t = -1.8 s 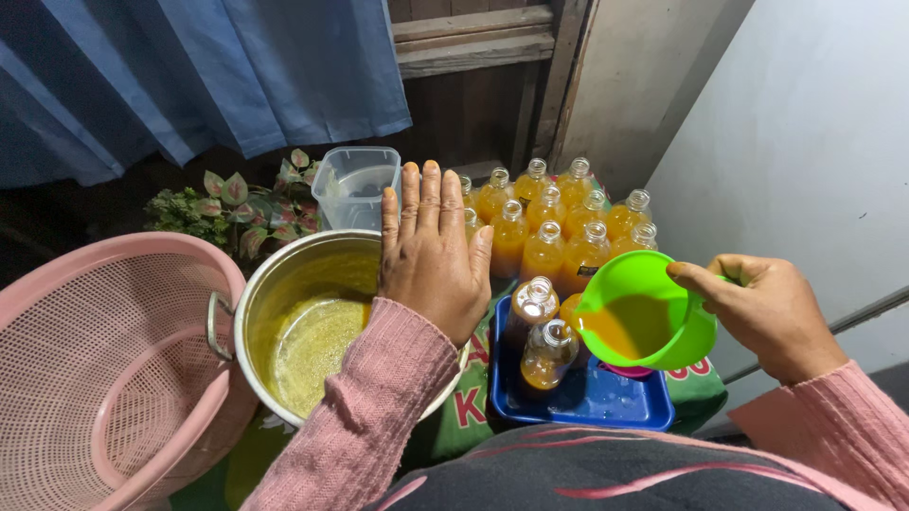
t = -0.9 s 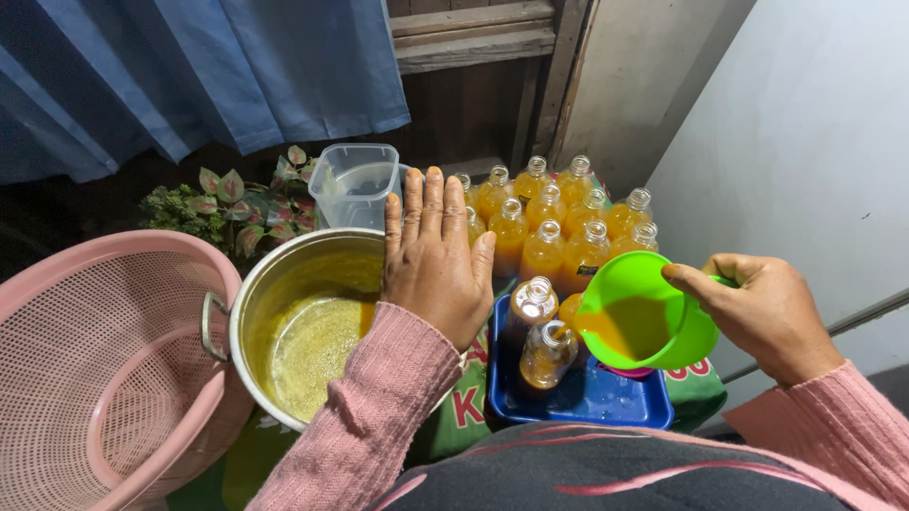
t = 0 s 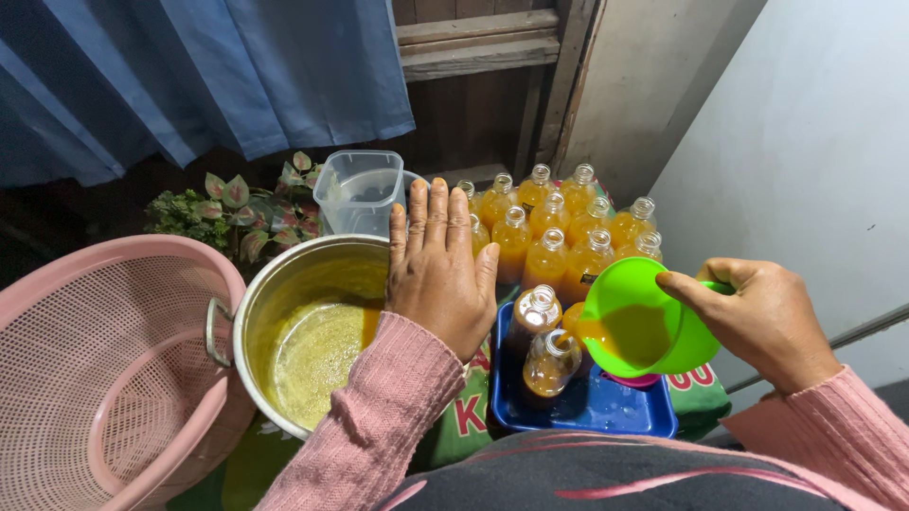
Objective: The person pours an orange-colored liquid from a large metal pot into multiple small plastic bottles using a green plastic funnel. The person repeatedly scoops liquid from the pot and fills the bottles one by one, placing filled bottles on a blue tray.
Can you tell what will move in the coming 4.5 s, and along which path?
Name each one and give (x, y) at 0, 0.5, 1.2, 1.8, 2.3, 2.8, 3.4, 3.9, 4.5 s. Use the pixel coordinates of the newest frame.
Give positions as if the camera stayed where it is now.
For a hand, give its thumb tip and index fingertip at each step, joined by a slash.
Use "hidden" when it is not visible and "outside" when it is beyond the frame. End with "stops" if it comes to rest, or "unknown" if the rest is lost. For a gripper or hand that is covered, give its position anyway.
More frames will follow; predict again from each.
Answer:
green plastic measuring jug: (646, 318) (645, 319) (638, 324) (630, 325) (622, 326) (614, 326) (603, 328) (558, 277) (406, 286)
left hand: (492, 249)/(452, 186) (493, 250)/(453, 188) (491, 250)/(452, 188) (493, 251)/(454, 189) (493, 254)/(455, 193) (495, 256)/(457, 194) (492, 258)/(452, 197) (398, 256)/(350, 203) (341, 275)/(297, 221)
right hand: (667, 280)/(694, 297) (660, 285)/(692, 299) (646, 284)/(685, 274) (636, 290)/(669, 280) (623, 292)/(647, 276) (604, 293)/(639, 299) (593, 305)/(628, 310) (621, 241)/(612, 258) (413, 294)/(424, 274)

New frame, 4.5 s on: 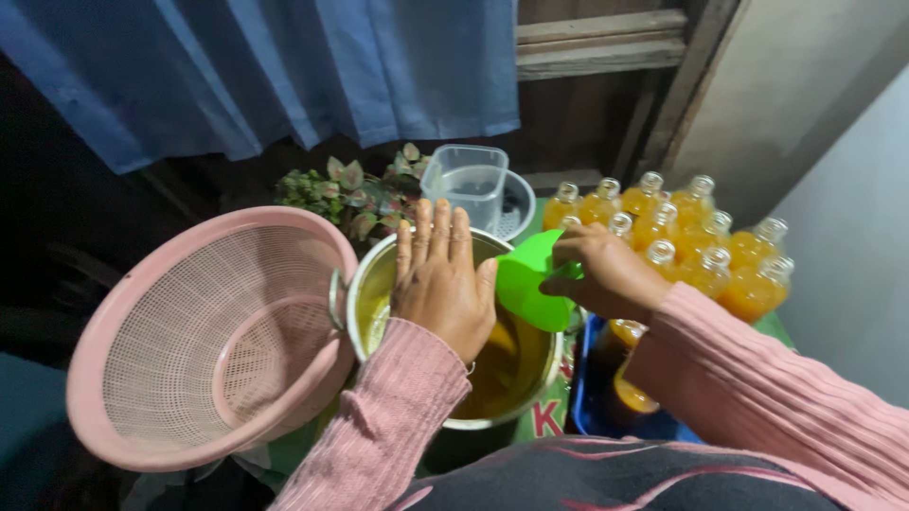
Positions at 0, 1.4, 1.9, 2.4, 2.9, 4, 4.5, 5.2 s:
green plastic measuring jug: (537, 281) (484, 375) (566, 292) (804, 295) (826, 330) (799, 356) stops
left hand: (491, 262)/(454, 206) (452, 258)/(423, 206) (497, 229)/(466, 173) (630, 263)/(602, 196) (672, 287)/(637, 217) (665, 298)/(629, 232) stops
right hand: (544, 290)/(557, 272) (507, 351)/(516, 350) (630, 283)/(620, 291) outside outside (874, 342)/(894, 367) (861, 344)/(892, 362) (850, 341)/(887, 349)

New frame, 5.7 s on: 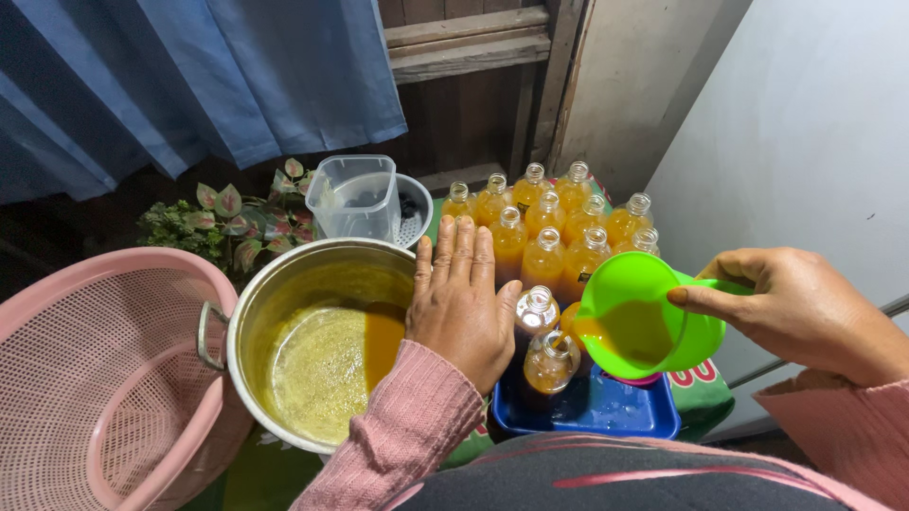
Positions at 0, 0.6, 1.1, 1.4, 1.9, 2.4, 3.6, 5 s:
green plastic measuring jug: (648, 315) (649, 315) (647, 314) (646, 314) (639, 313) (634, 315) (613, 314) (415, 287)
left hand: (515, 284)/(477, 226) (515, 287)/(476, 228) (514, 287)/(475, 228) (513, 286)/(474, 226) (511, 286)/(473, 227) (511, 286)/(472, 227) (504, 287)/(465, 228) (336, 284)/(287, 234)
right hand: (678, 299)/(710, 296) (674, 299)/(708, 294) (672, 296)/(709, 289) (666, 296)/(704, 283) (653, 299)/(691, 276) (648, 303)/(680, 287) (615, 314)/(645, 290) (436, 277)/(445, 255)

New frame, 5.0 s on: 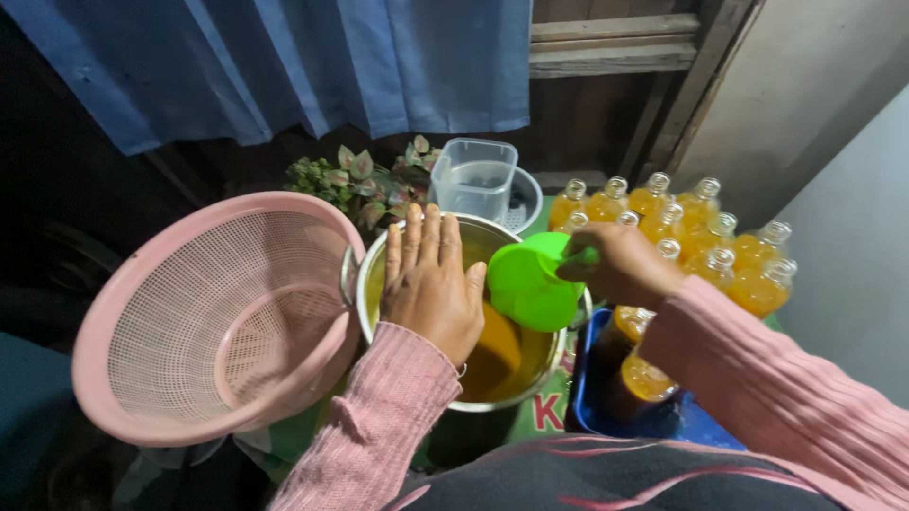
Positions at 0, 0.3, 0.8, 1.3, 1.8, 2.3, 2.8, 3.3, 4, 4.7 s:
green plastic measuring jug: (535, 282) (497, 292) (477, 291) (495, 357) (502, 313) (757, 270) (802, 340) (781, 348) (776, 353) (775, 353)
left hand: (481, 264)/(443, 209) (456, 267)/(423, 213) (445, 269)/(415, 219) (439, 271)/(407, 220) (453, 249)/(423, 196) (580, 235)/(550, 166) (668, 285)/(636, 215) (652, 288)/(622, 220) (641, 294)/(609, 226) (638, 296)/(605, 227)
right hand: (562, 276)/(571, 256) (510, 304)/(506, 285) (495, 310)/(476, 292) (510, 346)/(509, 327) (553, 303)/(547, 308) (889, 274)/(856, 285) (900, 332)/(897, 348) (861, 340)/(873, 359) (818, 338)/(852, 351) (807, 333)/(848, 336)

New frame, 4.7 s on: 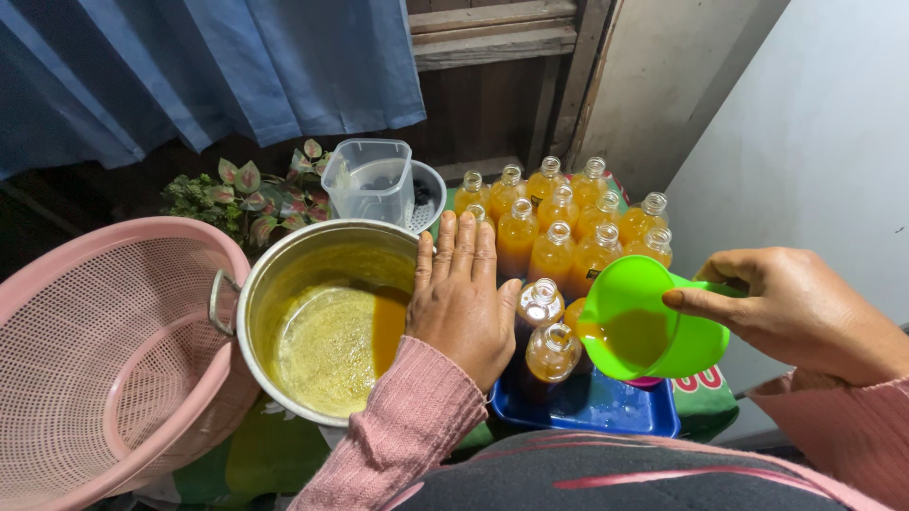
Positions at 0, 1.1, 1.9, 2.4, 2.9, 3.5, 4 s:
green plastic measuring jug: (650, 318) (646, 311) (636, 310) (625, 309) (613, 309) (576, 279) (414, 266)
left hand: (516, 284)/(480, 221) (513, 282)/(478, 222) (500, 277)/(491, 269) (498, 281)/(489, 275) (492, 281)/(484, 273) (443, 273)/(436, 265) (334, 266)/(329, 264)
right hand: (670, 296)/(708, 293) (661, 296)/(693, 287) (646, 301)/(678, 287) (631, 304)/(665, 285) (613, 310)/(641, 286) (620, 253)/(633, 251) (438, 261)/(436, 239)

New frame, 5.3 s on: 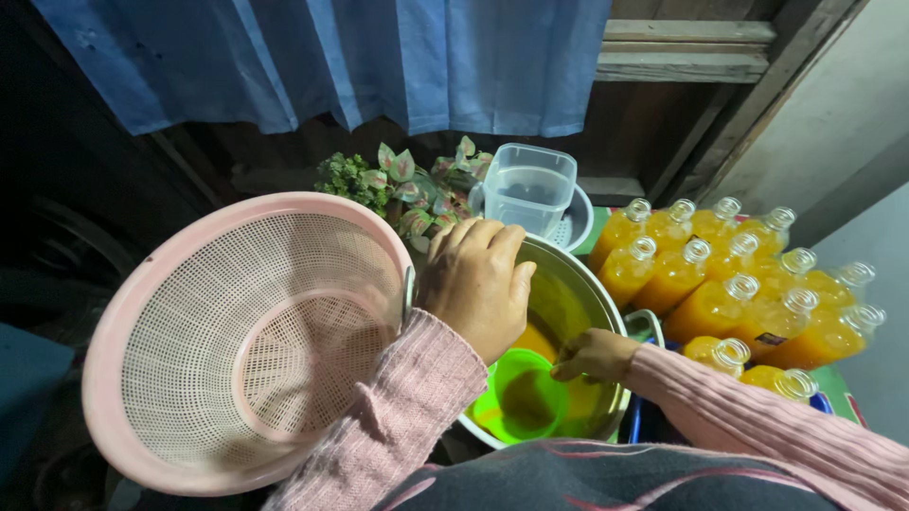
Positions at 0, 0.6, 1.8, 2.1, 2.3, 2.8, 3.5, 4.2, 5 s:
green plastic measuring jug: (521, 396) (708, 285) outside outside outside outside outside (872, 410) (830, 455)
left hand: (530, 264)/(522, 239) (631, 255)/(625, 233) (839, 363)/(825, 344) (834, 360)/(818, 348) (823, 361)/(810, 343) (819, 361)/(803, 343) (815, 363)/(802, 342) (816, 366)/(804, 344) (835, 382)/(827, 360)
right hand: (555, 374)/(557, 371) (832, 290)/(799, 294) outside outside outside outside outside outside (898, 459)/(903, 471)

